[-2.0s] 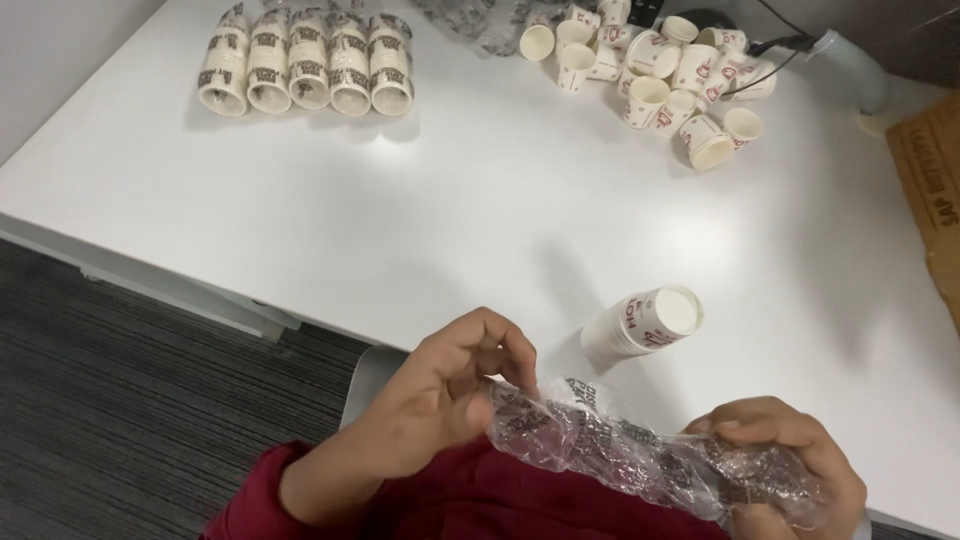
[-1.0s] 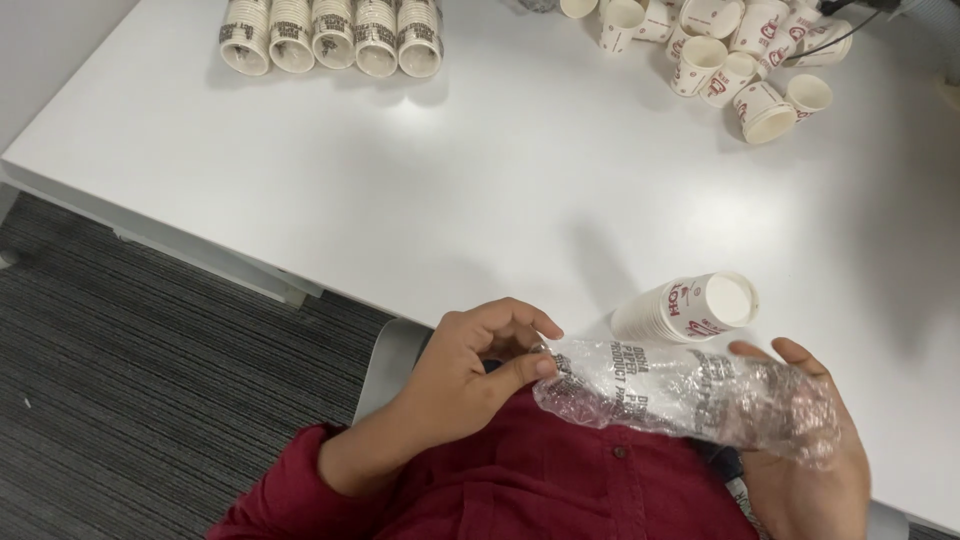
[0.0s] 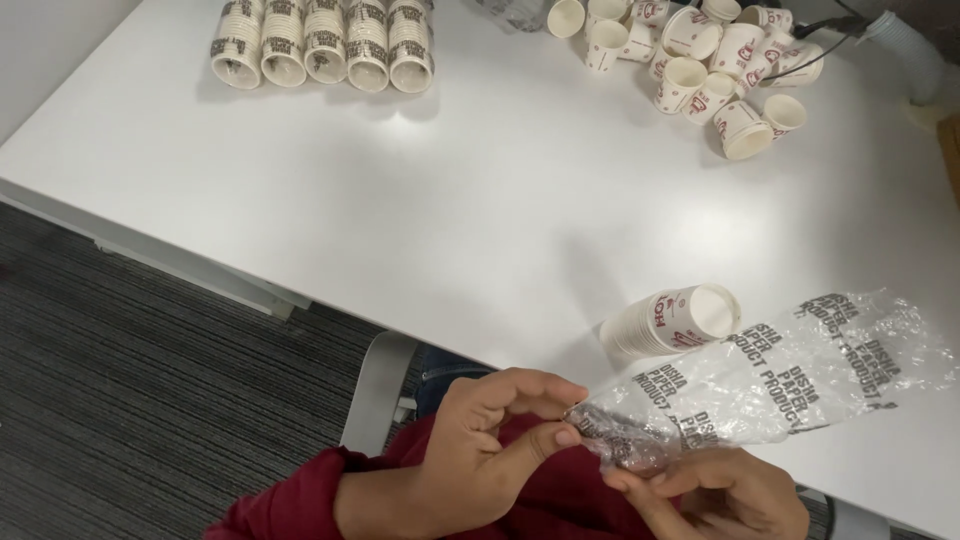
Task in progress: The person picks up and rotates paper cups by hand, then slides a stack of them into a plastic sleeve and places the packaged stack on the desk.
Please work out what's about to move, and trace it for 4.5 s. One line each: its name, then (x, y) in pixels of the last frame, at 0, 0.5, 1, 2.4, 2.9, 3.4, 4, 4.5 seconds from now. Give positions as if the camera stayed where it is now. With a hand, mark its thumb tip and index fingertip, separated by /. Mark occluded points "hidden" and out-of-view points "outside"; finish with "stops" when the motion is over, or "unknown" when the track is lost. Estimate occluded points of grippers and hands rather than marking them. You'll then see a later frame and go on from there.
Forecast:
clear printed plastic sleeve: (758, 382) (791, 410) (774, 439) (497, 312) (549, 322) (549, 307) (593, 308) (604, 305)
tall stack of paper cups: (670, 322) (670, 322) (670, 322) (745, 350) (766, 429) (724, 453) (702, 453) (695, 453)
left hand: (571, 430)/(576, 397) (570, 428)/(568, 394) (545, 433)/(550, 397) (607, 402)/(565, 316) (644, 423)/(608, 369) (626, 375)/(621, 366) (657, 411)/(653, 400) (666, 437)/(667, 431)
right hand: (631, 472)/(663, 463) (601, 471)/(650, 397) (590, 481)/(613, 420) (656, 370)/(671, 328) (723, 481)/(723, 415) (731, 519)/(720, 437) (722, 529)/(691, 424) (683, 501)/(701, 387)

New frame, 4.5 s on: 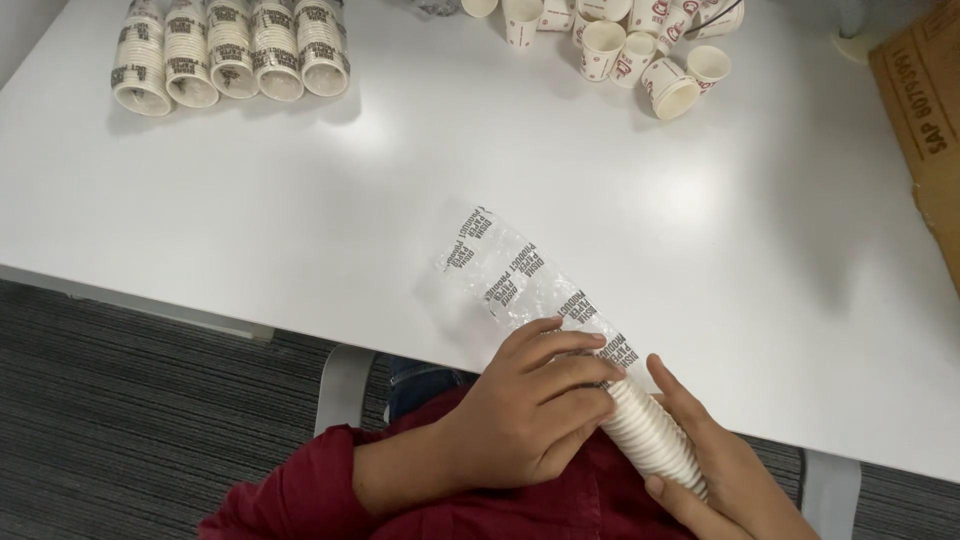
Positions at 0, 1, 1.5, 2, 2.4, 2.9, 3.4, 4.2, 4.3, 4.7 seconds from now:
clear printed plastic sleeve: (533, 294) (543, 291) (524, 307) (540, 311) (541, 294) (558, 339) (567, 347) (593, 392) (579, 381) (601, 388)
tall stack of paper cups: (645, 428) (630, 395) (608, 408) (603, 399) (594, 402) (589, 392) (588, 381) (581, 398) (562, 373) (591, 379)
left hand: (606, 419)/(606, 413) (566, 440)/(551, 412) (572, 384)/(563, 331) (593, 414)/(591, 357) (584, 398)/(578, 348) (593, 422)/(593, 358) (620, 468)/(622, 374) (616, 478)/(624, 400) (600, 455)/(618, 395) (618, 481)/(624, 396)
right hand: (649, 473)/(655, 357) (639, 447)/(650, 359) (618, 454)/(629, 370) (600, 445)/(631, 361) (605, 486)/(633, 378) (602, 428)/(638, 355) (595, 429)/(623, 361) (637, 409)/(667, 393) (636, 441)/(670, 402) (643, 421)/(657, 402)

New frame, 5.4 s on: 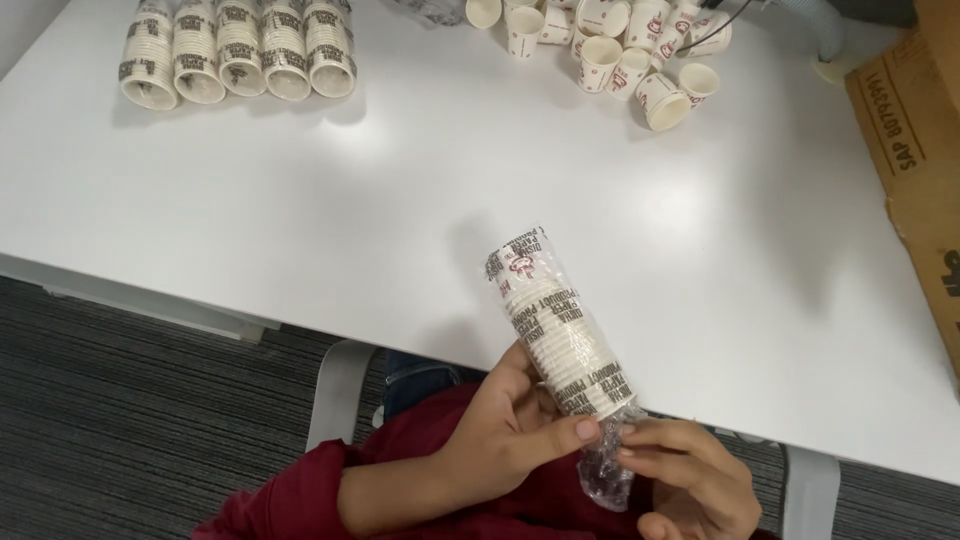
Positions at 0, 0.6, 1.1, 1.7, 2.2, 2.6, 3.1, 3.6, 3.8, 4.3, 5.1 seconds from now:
clear printed plastic sleeve: (567, 345) (610, 372) (593, 367) (612, 377) (542, 278) (422, 101) (377, 48) (368, 64) (363, 49) stops
tall stack of paper cups: (562, 333) (610, 375) (593, 371) (612, 380) (542, 280) (422, 102) (377, 50) (368, 66) (363, 50) stops
pile of loose paper cups: (605, 37) (605, 37) (605, 37) (605, 37) (605, 37) (605, 37) (605, 37) (605, 37) (605, 37) (605, 37) (625, 65)
short stack of paper cups: (662, 102) (662, 102) (662, 102) (662, 102) (662, 102) (662, 102) (662, 102) (662, 102) (662, 102) (662, 102) (662, 143)
white paper cup with red print: (698, 84) (698, 84) (698, 84) (698, 84) (698, 84) (698, 84) (698, 84) (698, 84) (698, 84) (698, 84) (693, 121)
left hand: (589, 425)/(583, 343) (626, 494)/(626, 371) (598, 433)/(604, 409) (617, 455)/(622, 405) (550, 335)/(555, 289) (415, 151)/(434, 100) (359, 91)/(350, 41) (374, 110)/(344, 60) (395, 113)/(370, 57) (550, 12)/outside (576, 57)/(568, 14)
right hand: (632, 485)/(639, 459) (611, 435)/(655, 411) (594, 470)/(622, 443) (612, 457)/(622, 413) (573, 344)/(571, 310) (445, 141)/(441, 98) (385, 117)/(377, 47) (385, 131)/(356, 44) (401, 140)/(377, 36) (695, 32)/outside (700, 59)/(703, 16)

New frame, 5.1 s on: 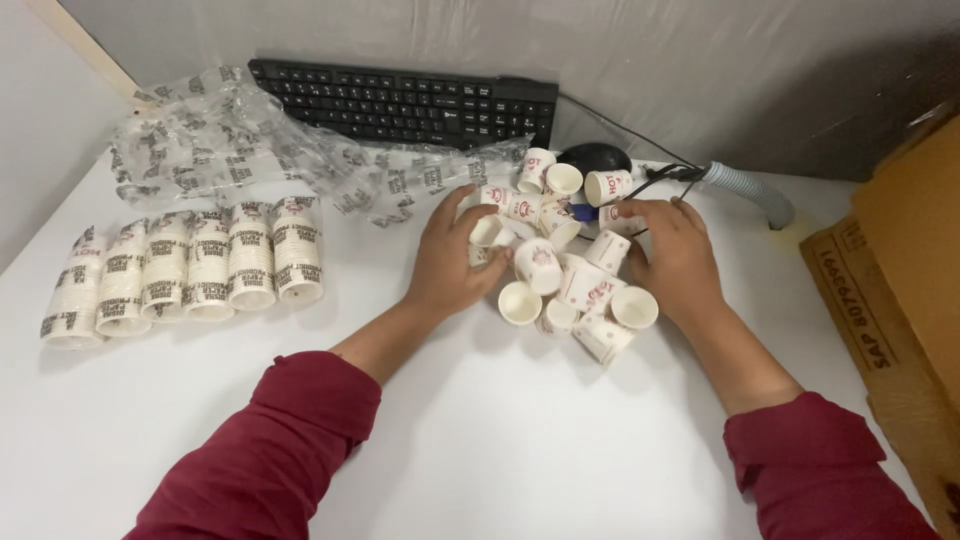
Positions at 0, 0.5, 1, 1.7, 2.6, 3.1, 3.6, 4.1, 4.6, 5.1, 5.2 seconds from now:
pile of loose paper cups: (558, 247) (546, 257) (544, 265) (559, 274) (551, 275) (549, 294) (537, 317) stops
short stack of paper cups: (603, 337) (584, 371) (585, 372) (597, 370) (532, 444) (532, 444) (532, 444) (532, 444) (390, 345) (450, 342) (450, 342)
white paper cup with red print: (588, 287) (597, 306) (593, 311) (593, 311) (595, 371) stops
white paper cup with red print: (633, 307) (634, 330) (636, 329) (628, 330) (637, 384) stops
white paper cup with red print: hidden hidden hidden hidden hidden hidden (549, 215) (562, 233) (649, 266) (655, 305) (655, 305)
left hand: (504, 251)/(491, 211) (507, 273)/(481, 218) (520, 284)/(499, 236) (545, 356)/(525, 286) (558, 199)/(547, 153) (536, 224)/(526, 204) (488, 208)/(483, 210) (437, 318)/(418, 245) (404, 358)/(400, 328) (458, 362)/(428, 290) (464, 382)/(436, 325)
right hand: (630, 244)/(624, 209) (632, 241)/(628, 221) (660, 229)/(656, 223) (639, 311)/(638, 276) (572, 192)/(562, 163) (562, 229)/(563, 212) (597, 213)/(598, 192) (567, 257)/(557, 227) (639, 281)/(660, 245) (681, 321)/(705, 284) (688, 379)/(715, 335)

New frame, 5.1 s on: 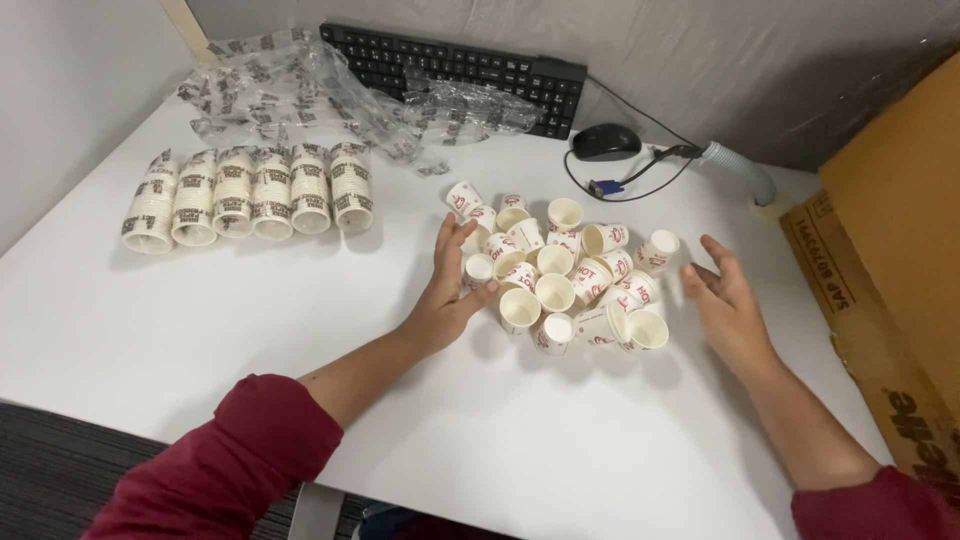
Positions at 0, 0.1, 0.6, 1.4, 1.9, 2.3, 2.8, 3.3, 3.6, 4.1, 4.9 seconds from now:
white paper cup with red print: (603, 326) (603, 326) (626, 311) (665, 316) (704, 312) (694, 312) (660, 350) (601, 435) (584, 458) (573, 479) (571, 467)
white paper cup with red print: (555, 332) (555, 332) (555, 332) (582, 336) (607, 342) (599, 334) (594, 326) stops
left hand: (494, 283)/(472, 223) (502, 294)/(483, 242) (559, 367)/(568, 335) (583, 379)/(578, 331) (600, 367)/(614, 334) (596, 366)/(615, 339) (591, 392)/(594, 349) (570, 499)/(576, 455) (562, 495)/(558, 451) (558, 508)/(574, 451) (554, 488)/(561, 441)
right hand: (685, 269)/(706, 243) (688, 306)/(713, 270) (646, 346)/(661, 326) (698, 336)/(698, 318) (696, 330)/(711, 311) (704, 330)/(691, 317) (684, 370)/(654, 355) (616, 466)/(608, 412) (593, 483)/(589, 433) (587, 501)/(574, 449) (577, 501)/(575, 437)

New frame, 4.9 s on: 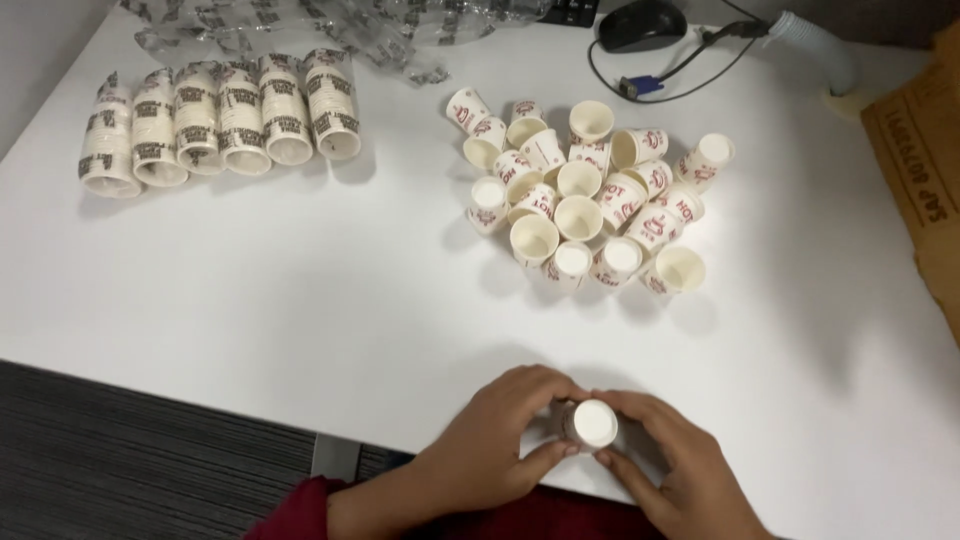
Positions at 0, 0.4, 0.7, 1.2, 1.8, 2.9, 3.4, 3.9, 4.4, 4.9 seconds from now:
white paper cup with red print: (591, 424) (591, 438) (590, 445) (583, 451) stops
white paper cup with red print: (674, 272) (674, 272) (674, 272) (674, 272) (670, 290) (618, 378) (580, 395) (592, 398) (609, 427) (599, 438)
left hand: (571, 457)/(578, 407) (577, 467)/(592, 414) (578, 469)/(596, 426) (571, 455)/(587, 402) (560, 386)/(557, 353) (567, 470)/(579, 400) (567, 453)/(550, 388) (559, 426)/(567, 386) (574, 447)/(593, 403) (571, 464)/(594, 415)
right hand: (598, 462)/(594, 397) (606, 462)/(602, 402) (607, 469)/(600, 413) (621, 467)/(634, 381) (662, 387)/(664, 333) (598, 504)/(633, 406) (583, 521)/(578, 477) (604, 481)/(608, 430) (618, 459)/(650, 442) (607, 466)/(626, 421)

